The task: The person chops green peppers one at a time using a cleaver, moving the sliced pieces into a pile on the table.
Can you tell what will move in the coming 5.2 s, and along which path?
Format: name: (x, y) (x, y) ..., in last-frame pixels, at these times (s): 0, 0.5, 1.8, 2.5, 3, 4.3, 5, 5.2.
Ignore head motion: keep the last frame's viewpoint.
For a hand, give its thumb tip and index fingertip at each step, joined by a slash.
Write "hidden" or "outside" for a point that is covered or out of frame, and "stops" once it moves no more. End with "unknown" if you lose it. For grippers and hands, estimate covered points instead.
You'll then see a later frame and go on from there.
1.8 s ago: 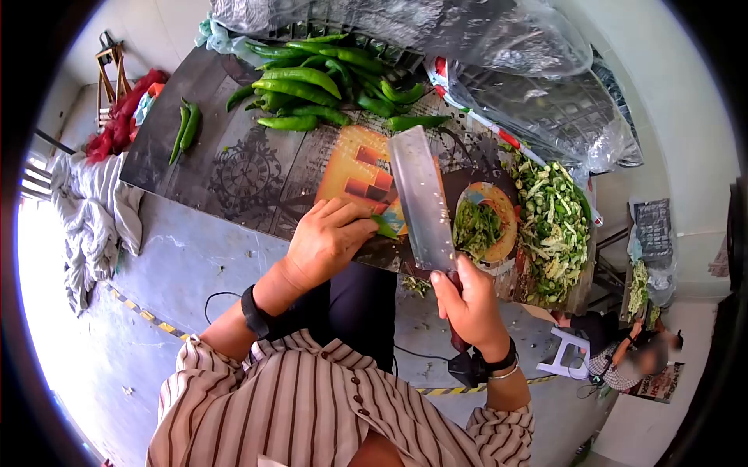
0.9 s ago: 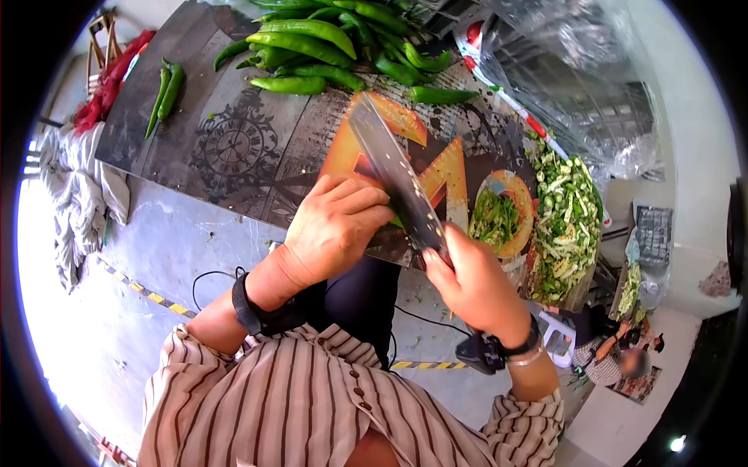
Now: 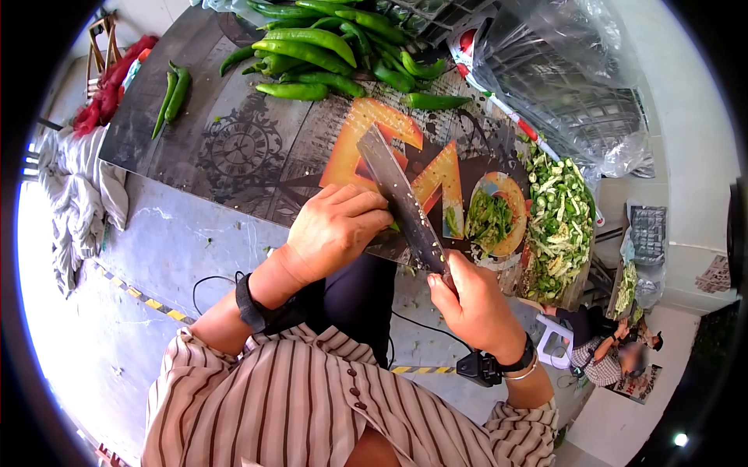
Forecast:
steel cleaver with wooden handle: (406, 204) (392, 165) (384, 194) (390, 167) (378, 184) (381, 176) (389, 166) (378, 184)
light green pepper piece: (393, 225) (392, 224) (383, 220) (388, 217) (384, 215) (381, 212) (381, 207) (381, 215)
left hand: (377, 226)/(386, 220) (377, 226)/(387, 219) (366, 223)/(376, 217) (363, 223)/(378, 214) (363, 223)/(376, 215) (356, 222)/(375, 214) stops
right hand: (429, 281)/(442, 275) (416, 239)/(432, 238) (422, 269)/(436, 261) (425, 249)/(442, 244) (411, 252)/(427, 243) (420, 251)/(440, 247) (421, 239)/(442, 241) (421, 256)/(437, 247)

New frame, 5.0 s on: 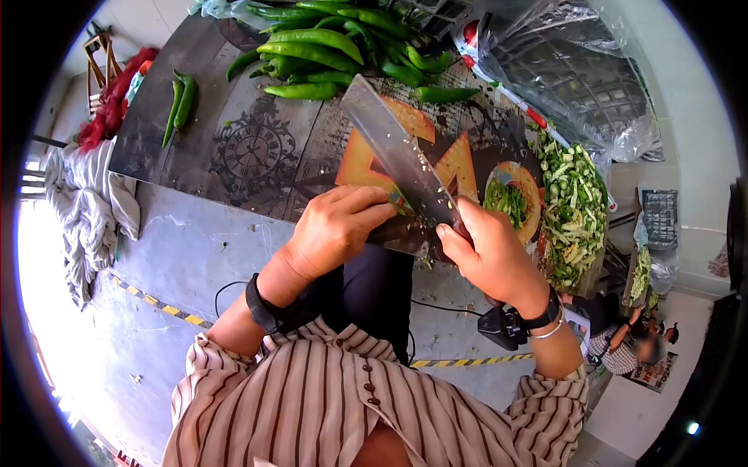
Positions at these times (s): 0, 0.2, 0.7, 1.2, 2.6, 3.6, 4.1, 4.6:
steel cleaver with wooden handle: (403, 160) (393, 179) (388, 162) (389, 181) (443, 219) (472, 229) stops
dark green pepper: (331, 78) (331, 78) (331, 78) (331, 78) (331, 78) (331, 78) (331, 78) (365, 84)
left hand: (370, 222)/(391, 210) (371, 219)/(392, 209) (372, 223)/(390, 214) (371, 223)/(388, 212) (329, 165)/(342, 142) (335, 175)/(348, 158) (336, 178)/(349, 160) (339, 123)/(358, 89)
right hand: (438, 232)/(460, 232) (439, 248)/(455, 239) (425, 223)/(447, 222) (434, 245)/(455, 240) (434, 275)/(430, 275) (477, 276)/(472, 271) (470, 276)/(468, 275) (470, 276)/(466, 269)

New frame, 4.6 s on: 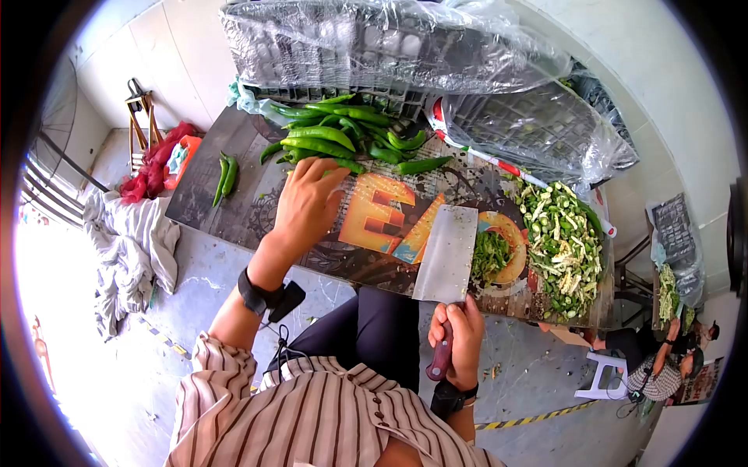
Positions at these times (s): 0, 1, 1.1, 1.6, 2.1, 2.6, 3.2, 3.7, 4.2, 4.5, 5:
steel cleaver with wooden handle: (445, 266) (449, 267) (449, 267) (456, 260) (450, 248) (441, 248) (443, 244) (443, 232) (439, 230) (440, 244) (457, 264)
dark green pepper: (344, 165) (401, 215) (410, 243) (396, 250) (402, 254) (403, 253) (404, 253) (403, 253) (403, 253) (401, 254) (390, 229)
left hand: (336, 194)/(346, 169) (391, 219)/(407, 209) (401, 247)/(418, 236) (388, 258)/(394, 237) (392, 256)/(398, 246) (392, 256)/(398, 248) (393, 256)/(398, 249) (392, 257)/(398, 250) (393, 257)/(399, 250) (393, 256)/(397, 251) (387, 236)/(397, 219)
right hand: (450, 305)/(447, 301) (451, 305)/(447, 303) (453, 304)/(447, 302) (464, 300)/(448, 300) (449, 291)/(435, 288) (434, 293)/(428, 279) (438, 285)/(429, 277) (439, 270)/(430, 271) (433, 261)/(426, 269) (436, 279)/(432, 290) (459, 299)/(449, 304)

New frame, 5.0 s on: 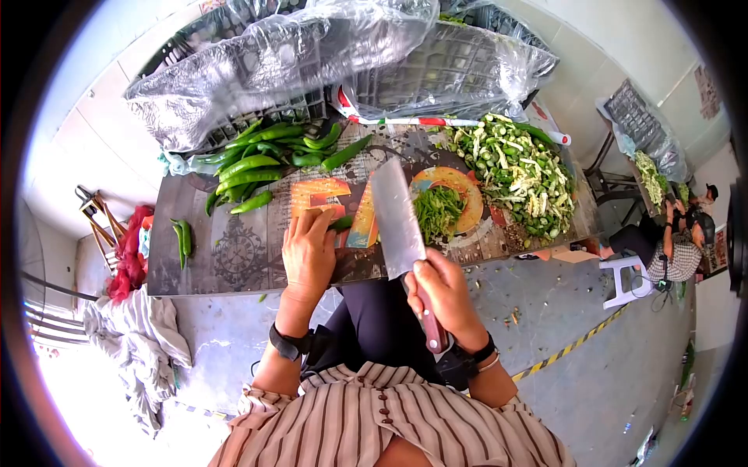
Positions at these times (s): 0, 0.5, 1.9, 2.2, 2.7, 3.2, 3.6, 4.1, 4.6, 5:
steel cleaver with wooden handle: (401, 231) (473, 223) (417, 255) (391, 253) (383, 257) (383, 252) stops
dark green pepper: (339, 224) (327, 234) (334, 228) stops
left hand: (332, 232)/(334, 213) (379, 248)/(382, 237) (328, 245)/(330, 221) (319, 239)/(322, 224) stops
right hand: (416, 263)/(410, 272) (486, 262)/(470, 264) (448, 285)/(432, 287) (422, 276)/(406, 279) (417, 277)/(395, 281) (420, 270)/(415, 290) (420, 266)/(408, 279) stops

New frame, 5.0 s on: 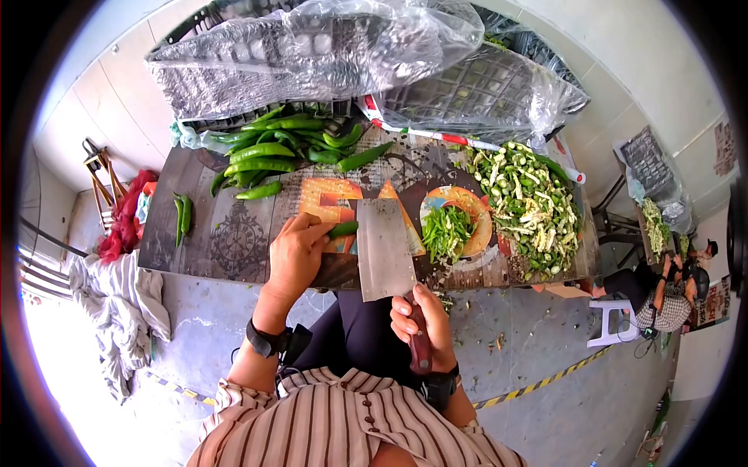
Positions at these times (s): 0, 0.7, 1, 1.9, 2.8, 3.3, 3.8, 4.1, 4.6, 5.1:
steel cleaver with wooden handle: (388, 260) (384, 254) (384, 259) (378, 255) (376, 255) stops
right hand: (418, 285)/(412, 300) (414, 281)/(400, 288) (415, 284)/(398, 290) (409, 281)/(393, 286) (407, 281)/(389, 284) (402, 286)/(387, 289) stops

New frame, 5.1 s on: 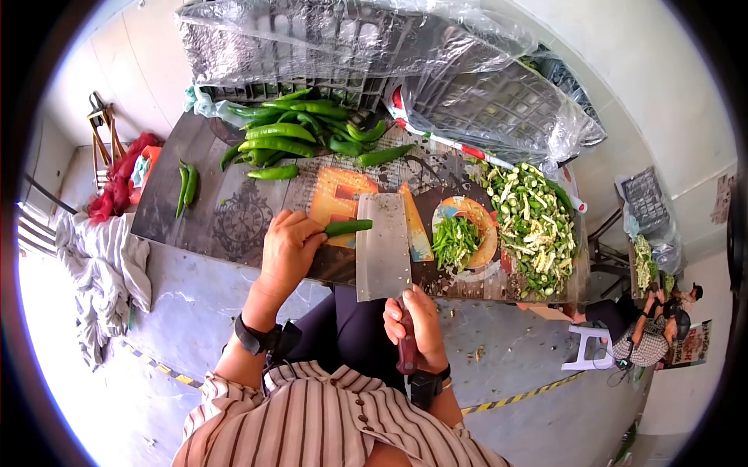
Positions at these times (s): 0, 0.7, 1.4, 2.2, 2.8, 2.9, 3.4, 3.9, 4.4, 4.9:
steel cleaver with wooden handle: (385, 258) (380, 253) (380, 255) (375, 254) (367, 255) (362, 255) (360, 253) (354, 252) (350, 246) (427, 247)
left hand: (320, 237)/(318, 231) (320, 236)/(318, 232) (322, 236)/(330, 223) (322, 237)/(328, 224) (322, 237)/(330, 223) (322, 236)/(330, 223) (315, 237)/(330, 224) (313, 237)/(331, 224) (322, 233)/(328, 222) (335, 234)/(336, 211)
right hand: (405, 292)/(392, 295) (404, 285)/(392, 291) (407, 286)/(393, 292) (400, 286)/(388, 290) (394, 287)/(380, 289) (389, 287)/(375, 288) (387, 284)/(372, 287) (376, 281)/(366, 288) (362, 277)/(357, 288) (436, 282)/(423, 286)

